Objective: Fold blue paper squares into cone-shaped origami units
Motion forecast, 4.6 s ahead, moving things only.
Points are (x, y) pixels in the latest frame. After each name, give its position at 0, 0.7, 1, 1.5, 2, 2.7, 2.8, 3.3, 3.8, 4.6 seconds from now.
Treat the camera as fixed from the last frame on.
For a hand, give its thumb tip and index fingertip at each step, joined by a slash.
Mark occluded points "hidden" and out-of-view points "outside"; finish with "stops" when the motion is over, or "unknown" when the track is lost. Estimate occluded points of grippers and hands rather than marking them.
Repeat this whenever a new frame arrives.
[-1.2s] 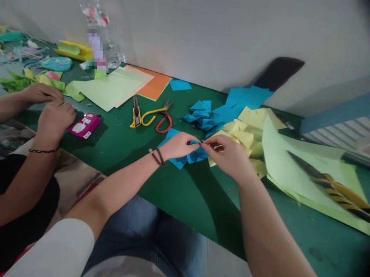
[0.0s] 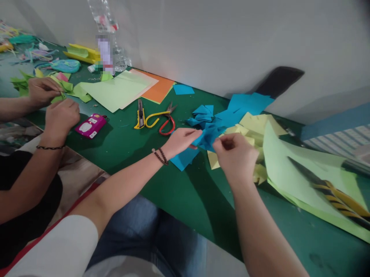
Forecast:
folded blue paper cone: (208, 138) (205, 143) (204, 142) (209, 141) (208, 137) (209, 135) (209, 135) (210, 130) (208, 143) (211, 141)
left hand: (204, 131)/(196, 141) (200, 137)/(202, 140) (199, 138)/(198, 143) (208, 131)/(205, 124) (205, 138)/(198, 148) (204, 134)/(195, 145) (205, 134)/(199, 144) (203, 130)/(201, 140) (206, 139)/(213, 123) (205, 146)/(200, 143)
right hand: (216, 139)/(219, 142) (211, 146)/(217, 155) (209, 147)/(217, 156) (214, 142)/(218, 152) (215, 142)/(218, 152) (216, 138)/(215, 145) (216, 137)/(215, 142) (225, 135)/(224, 134) (218, 140)/(219, 136) (229, 138)/(226, 136)

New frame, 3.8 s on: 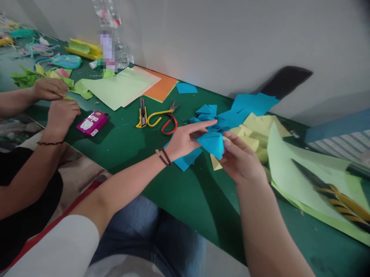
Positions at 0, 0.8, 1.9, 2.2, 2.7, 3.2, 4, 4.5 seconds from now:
folded blue paper cone: (212, 143) (216, 141) (220, 142) (224, 138) (219, 128) (195, 134) (193, 131) (193, 131)
left hand: (210, 139)/(218, 123) (209, 146)/(204, 143) (212, 140)/(213, 138) (203, 120)/(203, 124) (180, 120)/(184, 115) (176, 111)/(182, 114) (182, 133)/(185, 130) (191, 135)/(189, 140)
right hand: (223, 140)/(223, 136) (234, 138)/(231, 136) (230, 138)/(236, 133) (237, 136)/(243, 133) (226, 125)/(234, 121) (200, 131)/(202, 127) (205, 138)/(200, 130) (213, 152)/(207, 147)

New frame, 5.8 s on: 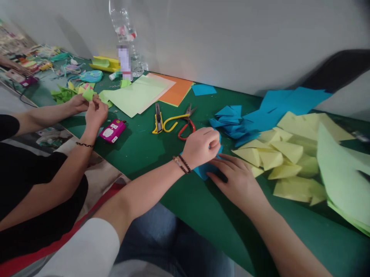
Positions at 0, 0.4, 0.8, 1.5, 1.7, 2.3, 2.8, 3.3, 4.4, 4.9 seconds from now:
blue paper square: (206, 168) (206, 168) (206, 168) (207, 159) (206, 158) (220, 150) (234, 152) (232, 161) (214, 185) (215, 186)
left hand: (215, 138)/(210, 147) (215, 138)/(211, 148) (215, 140)/(210, 148) (212, 121)/(208, 134) (213, 128)/(215, 131) (224, 143)/(219, 132) (224, 141)/(214, 144) (224, 141)/(220, 144) (205, 196)/(214, 192) (206, 192)/(209, 191)
right hand: (210, 171)/(209, 163) (208, 172)/(208, 163) (225, 172)/(222, 152) (214, 161)/(220, 151) (218, 157)/(219, 155) (231, 154)/(231, 142) (247, 150)/(250, 140) (260, 170)/(248, 154) (227, 185)/(221, 177) (224, 182)/(217, 177)

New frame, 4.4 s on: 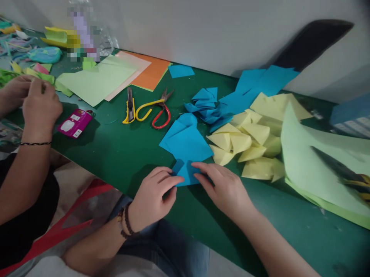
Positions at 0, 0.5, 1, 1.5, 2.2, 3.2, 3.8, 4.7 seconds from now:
right hand: (197, 173)/(192, 165) (195, 170)/(190, 165) (193, 169)/(188, 164) (193, 170)/(189, 163) (194, 169)/(188, 163) (194, 169)/(189, 163) (194, 170)/(189, 163) (190, 208)/(189, 199)

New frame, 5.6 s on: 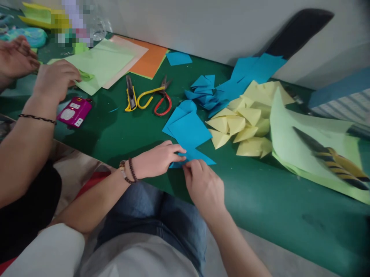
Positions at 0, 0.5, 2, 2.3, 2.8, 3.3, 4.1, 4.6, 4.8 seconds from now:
blue paper square: (193, 156) (190, 157) (182, 185) (184, 178) (182, 178) (183, 178) stops
left hand: (171, 157)/(184, 162) (172, 156)/(184, 161) (172, 197)/(171, 187) (171, 178)/(182, 167) (170, 179)/(180, 174) (171, 179)/(181, 175) stops
right hand: (187, 164)/(188, 171) (186, 167)/(185, 166) (196, 199)/(191, 195) (195, 182)/(191, 173) (193, 180)/(186, 171) (194, 178)/(186, 170) (181, 218)/(176, 209) (178, 215)/(175, 206) (194, 214)/(194, 203)

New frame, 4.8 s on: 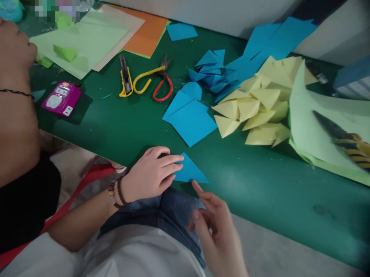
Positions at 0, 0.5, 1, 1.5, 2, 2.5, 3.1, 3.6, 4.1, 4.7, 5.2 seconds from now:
blue paper square: (187, 171) (187, 170) (187, 169) (185, 171) (198, 178) (192, 178) (187, 174) (188, 173) stops
left hand: (174, 173)/(182, 168) (169, 173)/(184, 170) (169, 167)/(182, 170) (172, 171)/(182, 169) (180, 166)/(204, 160) (184, 191)/(177, 183) (178, 172)/(181, 169) (182, 191)/(187, 183) (181, 199)/(187, 183) (181, 196)/(187, 182) (177, 194)/(188, 180)
right hand: (198, 207)/(197, 196) (201, 183)/(199, 184) (167, 176)/(167, 183) (166, 187)/(167, 182) (201, 187)/(208, 188) (203, 194)/(200, 190) (199, 170)/(194, 166) stops

